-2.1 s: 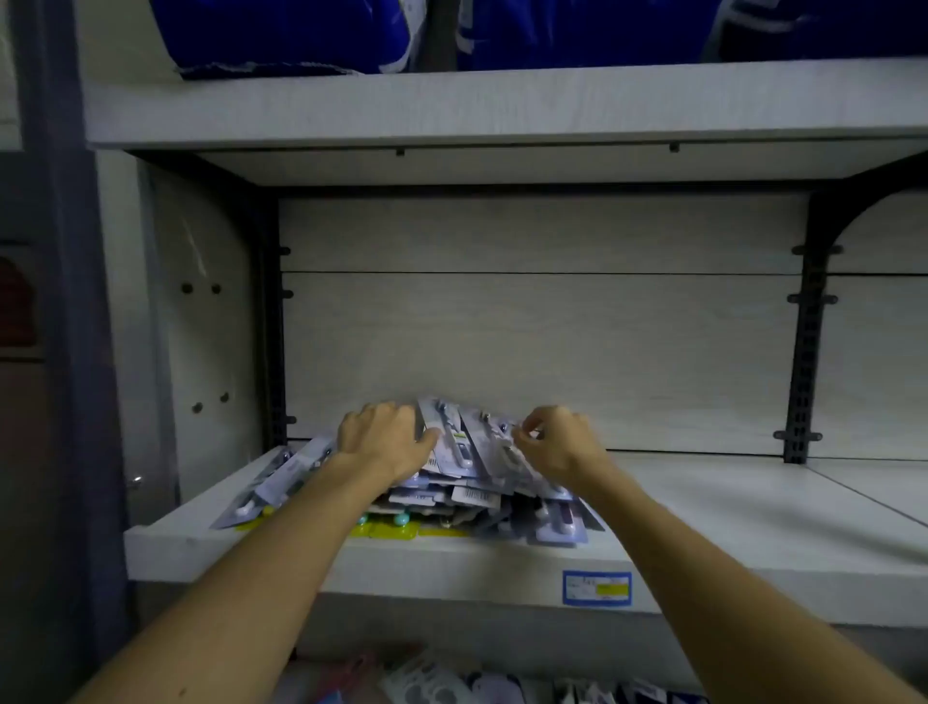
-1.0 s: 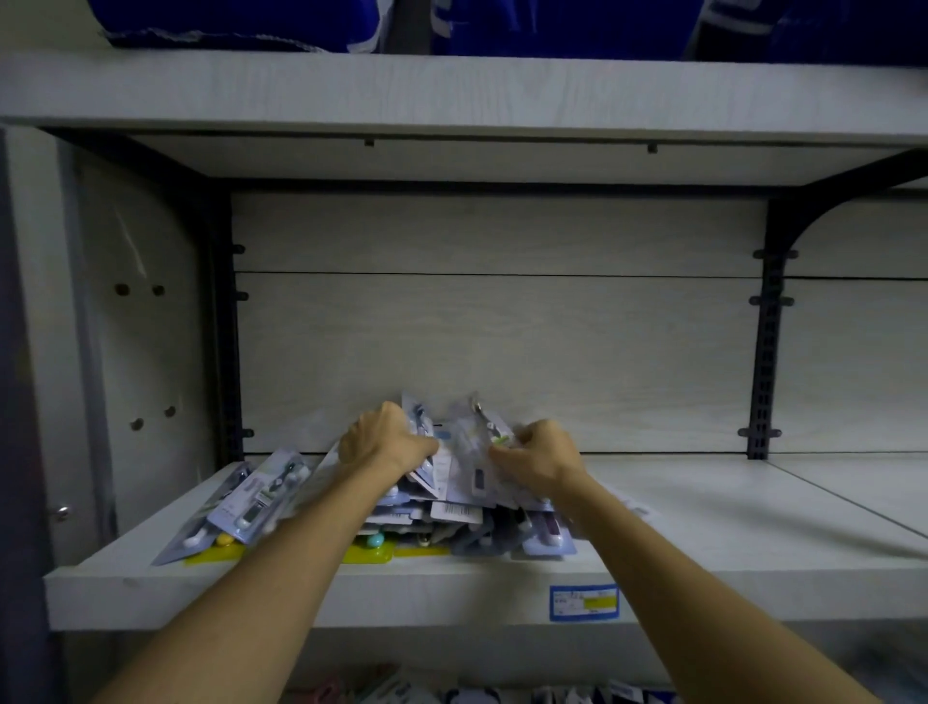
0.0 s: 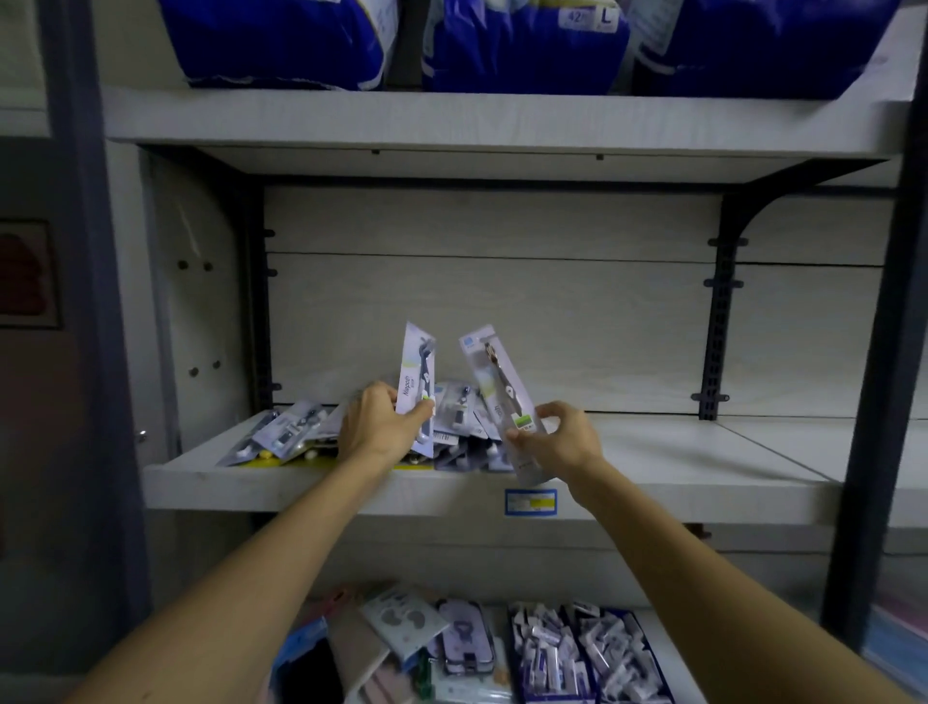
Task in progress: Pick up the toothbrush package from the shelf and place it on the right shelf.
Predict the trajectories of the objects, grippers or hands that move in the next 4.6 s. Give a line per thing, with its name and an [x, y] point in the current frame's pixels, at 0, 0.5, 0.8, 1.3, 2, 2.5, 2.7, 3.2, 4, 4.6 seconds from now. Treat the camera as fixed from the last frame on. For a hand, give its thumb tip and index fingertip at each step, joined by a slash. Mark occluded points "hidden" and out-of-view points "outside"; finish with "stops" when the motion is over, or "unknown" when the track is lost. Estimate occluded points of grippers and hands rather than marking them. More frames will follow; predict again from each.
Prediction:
blue toothbrush package: [418, 388] [457, 396] [537, 427] [846, 482] outside outside outside outside outside outside
brown toothbrush package: [503, 399] [550, 407] [655, 458] outside outside outside outside outside outside outside
left hand: [428, 398]/[415, 414] [477, 422]/[455, 427] [564, 481]/[527, 472] [895, 571]/[845, 533] outside outside outside outside outside outside
right hand: [505, 432]/[532, 415] [553, 455]/[579, 430] [657, 518]/[690, 490] outside outside outside outside outside outside outside

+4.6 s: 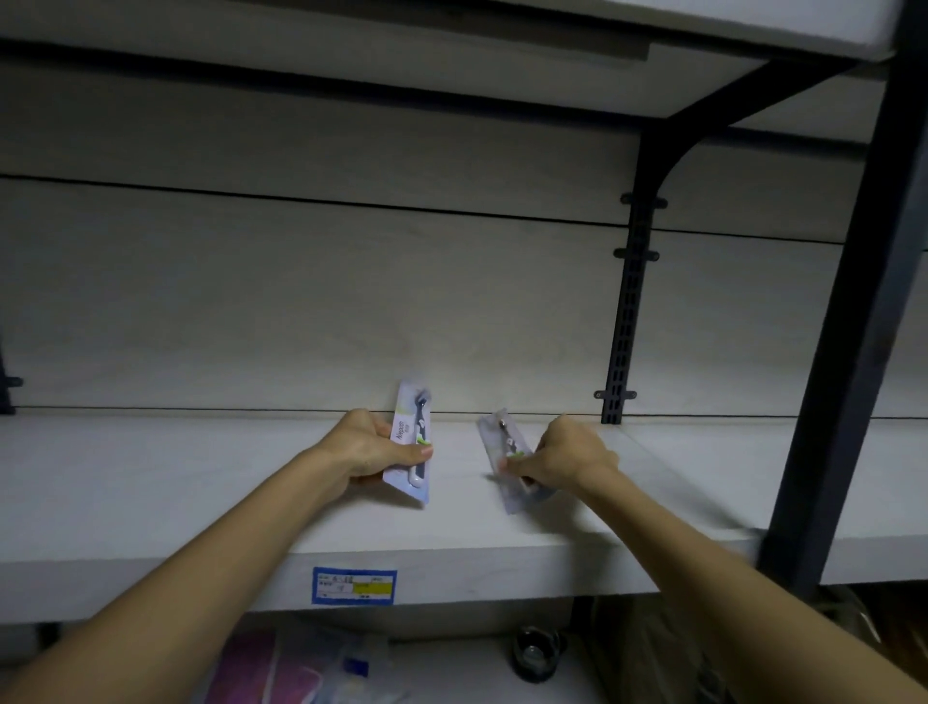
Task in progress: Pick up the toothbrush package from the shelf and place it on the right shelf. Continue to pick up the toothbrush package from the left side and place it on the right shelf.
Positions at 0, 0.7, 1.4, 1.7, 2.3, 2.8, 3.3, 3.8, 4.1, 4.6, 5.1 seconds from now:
blue toothbrush package: [412, 441] [376, 454] [370, 463] [365, 454] stops
left hand: [432, 451]/[418, 452] [402, 460]/[369, 468] [378, 460]/[339, 428] [330, 460]/[305, 418] outside outside outside outside outside outside outside
right hand: [494, 459]/[535, 468] [497, 434]/[531, 456] [485, 419]/[501, 429] [435, 418]/[447, 404] [72, 459]/[106, 415] outside outside outside outside outside outside

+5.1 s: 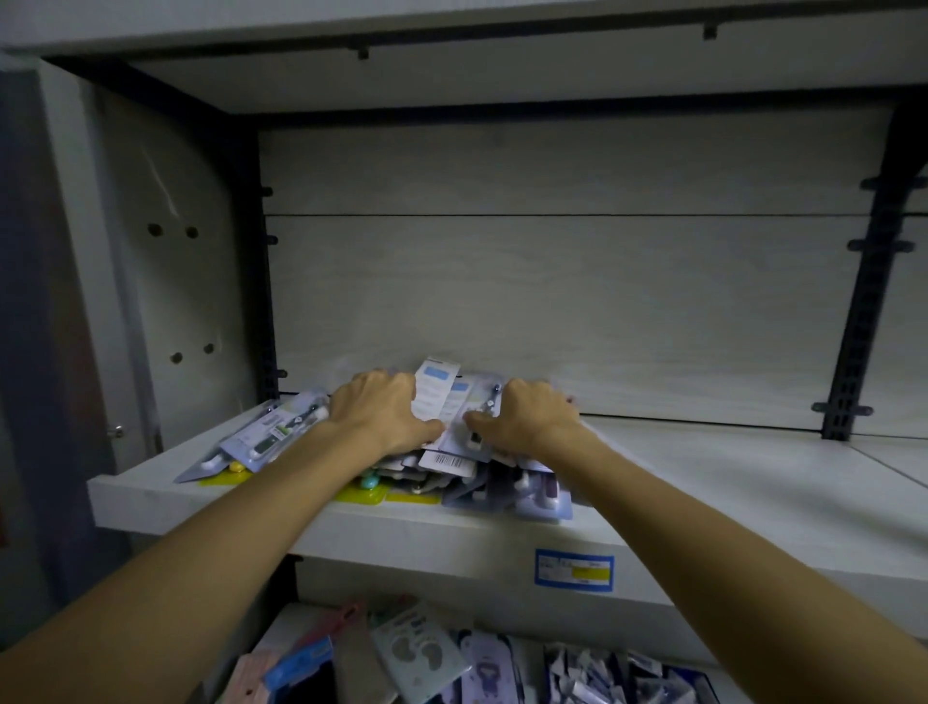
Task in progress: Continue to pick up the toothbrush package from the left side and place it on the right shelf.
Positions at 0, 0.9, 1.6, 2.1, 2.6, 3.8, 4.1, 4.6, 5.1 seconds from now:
blue toothbrush package: hidden [387, 369] [340, 387] [454, 427] outside outside outside outside outside
blue toothbrush package: [486, 405] [472, 407] [473, 399] [617, 438] outside outside outside outside outside
left hand: [446, 417]/[411, 386] [406, 370]/[388, 378] [357, 434]/[367, 406] [450, 502]/[459, 465] outside outside outside outside outside
right hand: [468, 409]/[504, 417] [495, 397]/[518, 411] [482, 415]/[512, 408] [611, 501]/[640, 486] outside outside outside outside outside

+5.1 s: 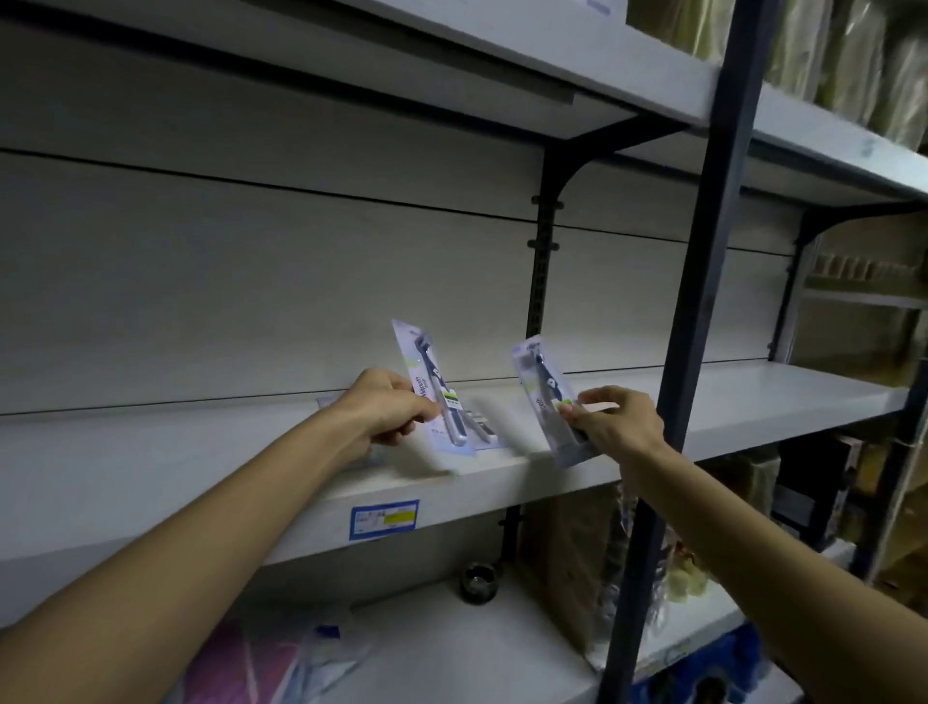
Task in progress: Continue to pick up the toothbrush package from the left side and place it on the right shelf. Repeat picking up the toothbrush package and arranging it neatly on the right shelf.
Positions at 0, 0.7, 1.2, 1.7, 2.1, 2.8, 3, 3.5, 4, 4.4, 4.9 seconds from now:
blue toothbrush package: [434, 388] [331, 377] [252, 409] [255, 420] [272, 419] [297, 430] [290, 439] [293, 435] [293, 435] [293, 435] hidden
blue toothbrush package: [552, 401] [422, 370] [337, 407] [320, 428] [325, 438] [327, 437] [327, 437] [327, 437] [327, 437] [327, 437] hidden
left hand: [435, 412]/[427, 413] [330, 393]/[326, 396] [238, 423]/[244, 420] [236, 430]/[240, 430] [255, 430]/[256, 426] [286, 432]/[271, 431] [283, 427]/[262, 416] [208, 439]/[190, 417] outside unknown
right hand: [557, 401]/[577, 397] [428, 366]/[444, 367] [320, 383]/[341, 392] [308, 402]/[332, 426] [329, 416]/[354, 423] [397, 395]/[403, 406] [405, 388]/[411, 402] [320, 388]/[324, 396] [42, 433]/[62, 432] outside unknown

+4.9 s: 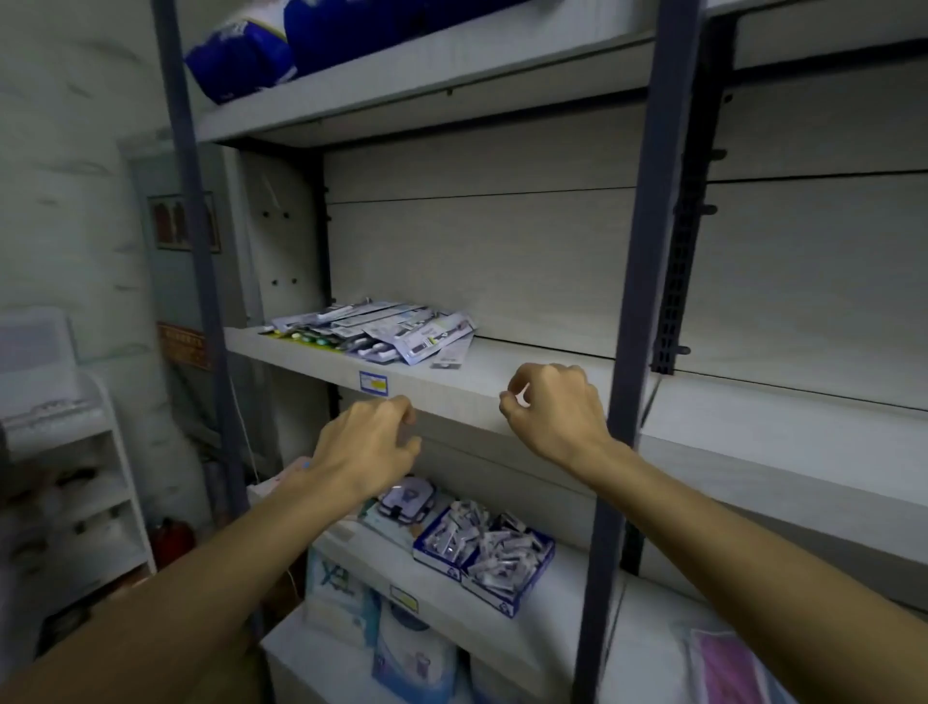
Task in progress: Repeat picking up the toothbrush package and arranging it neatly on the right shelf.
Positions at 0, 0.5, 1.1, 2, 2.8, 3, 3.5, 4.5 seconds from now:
pink toothbrush package: hidden hidden [324, 295] [332, 299] [322, 287] [320, 286] [302, 292] [385, 320]
brown toothbrush package: hidden hidden hidden hidden [353, 300] [368, 306] [368, 307] [439, 334]
left hand: [423, 429]/[414, 409] [347, 355]/[343, 345] [319, 310]/[323, 305] [334, 306]/[329, 305] [320, 287]/[320, 285] [316, 286]/[319, 285] [308, 300]/[285, 306] [380, 377]/[391, 357]
right hand: [505, 386]/[510, 387] [411, 330]/[416, 334] [389, 306]/[394, 311] [368, 303]/[379, 309] [342, 294]/[355, 290] [360, 300]/[374, 303] [366, 327]/[382, 323] [428, 421]/[425, 412]

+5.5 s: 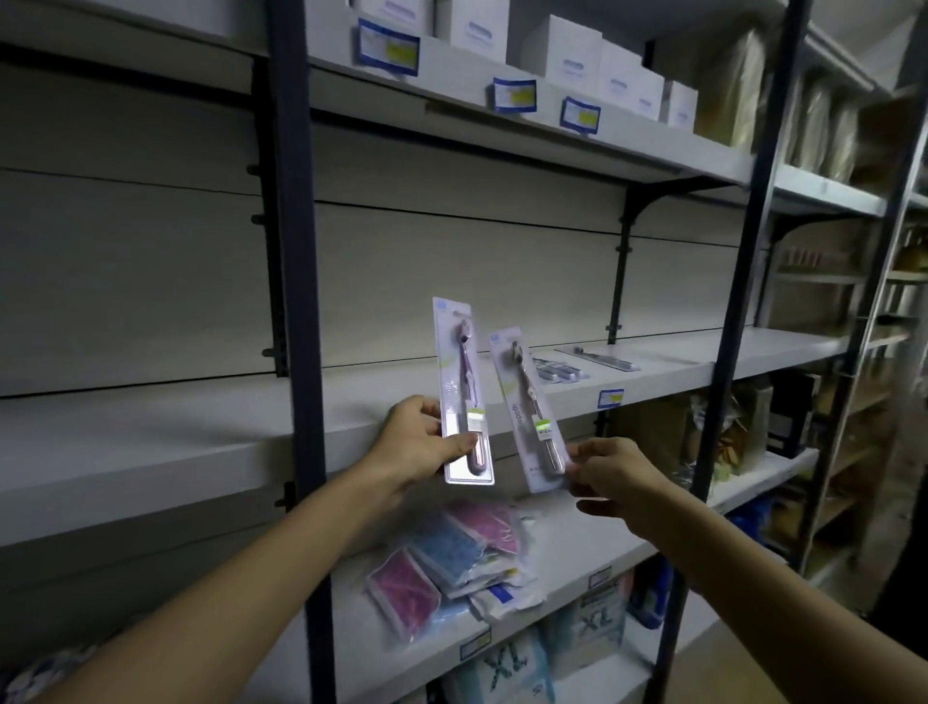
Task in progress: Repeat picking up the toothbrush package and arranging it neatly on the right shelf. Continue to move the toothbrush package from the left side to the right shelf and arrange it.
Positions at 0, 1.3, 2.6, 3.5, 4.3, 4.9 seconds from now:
pink toothbrush package: [463, 392] [572, 333] [528, 344] [504, 363] [531, 357] [531, 357]
brown toothbrush package: [528, 409] [628, 358] [597, 353] stops
left hand: [474, 438]/[452, 417] [578, 350]/[564, 347] [527, 353]/[518, 353] [495, 362]/[484, 364] [514, 359]/[499, 355] [478, 390]/[456, 377]
right hand: [565, 474]/[557, 465] [653, 371]/[648, 369] [604, 348]/[598, 350] [562, 337]/[556, 340] [564, 341]/[556, 341] [521, 359]/[504, 355]

